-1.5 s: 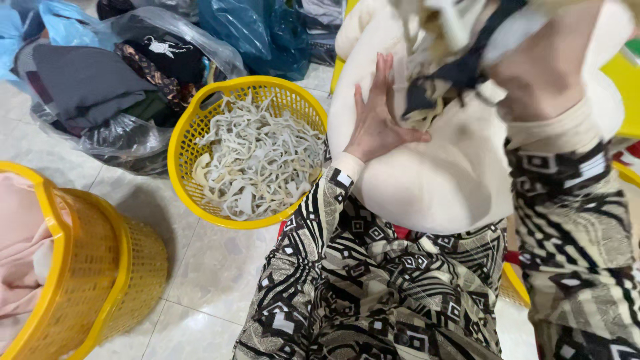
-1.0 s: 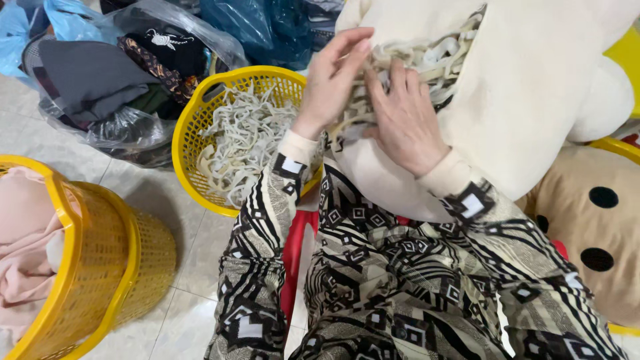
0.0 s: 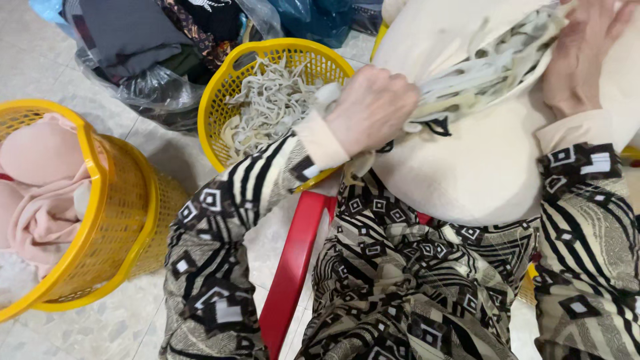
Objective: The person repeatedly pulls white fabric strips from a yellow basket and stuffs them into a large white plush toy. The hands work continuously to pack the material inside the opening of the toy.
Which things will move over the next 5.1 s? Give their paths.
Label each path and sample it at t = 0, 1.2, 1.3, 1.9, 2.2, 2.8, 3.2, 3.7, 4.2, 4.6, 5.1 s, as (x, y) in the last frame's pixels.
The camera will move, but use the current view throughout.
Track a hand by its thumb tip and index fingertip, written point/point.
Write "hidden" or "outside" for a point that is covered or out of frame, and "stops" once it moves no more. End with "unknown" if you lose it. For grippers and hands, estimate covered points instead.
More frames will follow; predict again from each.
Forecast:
tangled bunch of white fabric strips: (470, 78) (378, 70) (355, 69) (294, 65) (333, 74) (338, 77) (282, 94) (322, 85) (349, 84) (330, 76) (394, 74)
left hand: (404, 109)/(395, 107) (274, 92)/(280, 72) (276, 89)/(283, 61) (238, 106)/(233, 76) (240, 115)/(242, 100) (256, 116)/(249, 104) (241, 91)/(238, 77) (230, 110)/(233, 98) (318, 109)/(297, 62) (292, 103)/(298, 102) (251, 116)/(247, 90)
right hand: (575, 25)/outside (424, 72)/outside (365, 94)/(377, 11) (324, 57)/(330, 52) (376, 45)/(376, 47) (366, 64)/(380, 56) (305, 122)/(275, 49) (362, 58)/(367, 59) (337, 69)/(347, 63) (343, 51)/(352, 53) (379, 18)/(390, 19)

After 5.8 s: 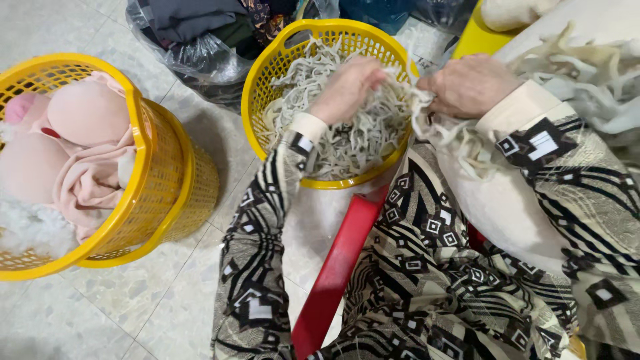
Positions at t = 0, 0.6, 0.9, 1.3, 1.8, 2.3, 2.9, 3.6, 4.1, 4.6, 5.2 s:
tangled bunch of white fabric strips: (425, 105) (496, 75) (540, 97) (579, 72) (516, 100) (267, 76) (310, 58) (359, 53) (355, 91) (343, 98) (323, 111)
bundle of wide white fabric scraps: hidden hidden hidden hidden outside (612, 127) stops
left hand: (378, 74)/(374, 82) (438, 105)/(417, 30) (551, 155)/(560, 12) (557, 134)/(604, 34) (509, 103)/(511, 88) (251, 82)/(242, 79) (275, 65)/(282, 55) (305, 120)/(299, 113) (284, 139)/(277, 135) (285, 117)/(269, 104) (479, 116)/(467, 39)
right hand: (431, 101)/(439, 88) (501, 28)/(532, 16) (556, 20)/outside outside (543, 101)/(576, 86) (580, 126)/(599, 119) (358, 123)/(364, 69) (411, 0)/(409, 0) unknown

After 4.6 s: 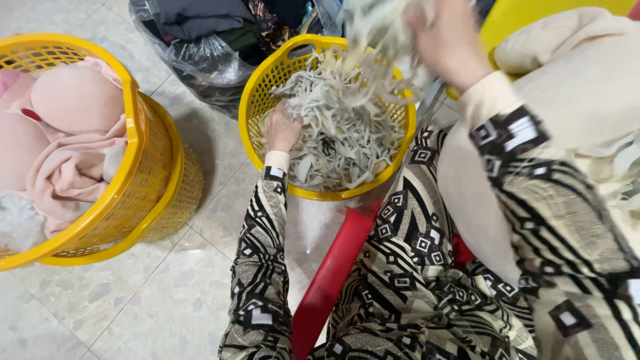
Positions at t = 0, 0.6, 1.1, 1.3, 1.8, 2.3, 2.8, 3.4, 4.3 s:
tangled bunch of white fabric strips: (357, 107) (340, 116) (340, 116) (340, 116) hidden hidden hidden hidden hidden
bundle of wide white fabric scraps: (618, 165) (618, 165) outside outside outside (632, 107) (534, 27) (344, 40) (375, 69)
left hand: (300, 117)/(285, 103) (502, 140)/(502, 66) (612, 125)/(637, 96) outside outside (568, 101)/(569, 69) outside (305, 46)/(299, 23) (285, 95)/(282, 88)

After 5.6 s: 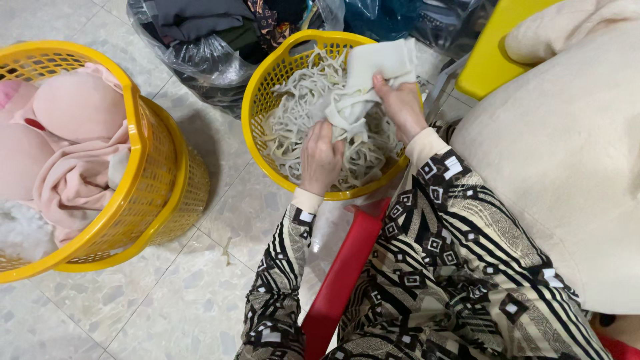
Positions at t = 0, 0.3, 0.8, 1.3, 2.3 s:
bundle of wide white fabric scraps: (365, 85) (334, 97) (338, 103) (321, 94) (370, 80)
left hand: (337, 138)/(332, 120) (321, 126)/(324, 123) (290, 137)/(292, 136) (259, 130)/(259, 127) (314, 111)/(321, 111)
right hand: (374, 75)/(377, 67) (349, 110)/(357, 100) (391, 77)/(388, 72) (407, 21)/(407, 20) (371, 73)/(373, 81)

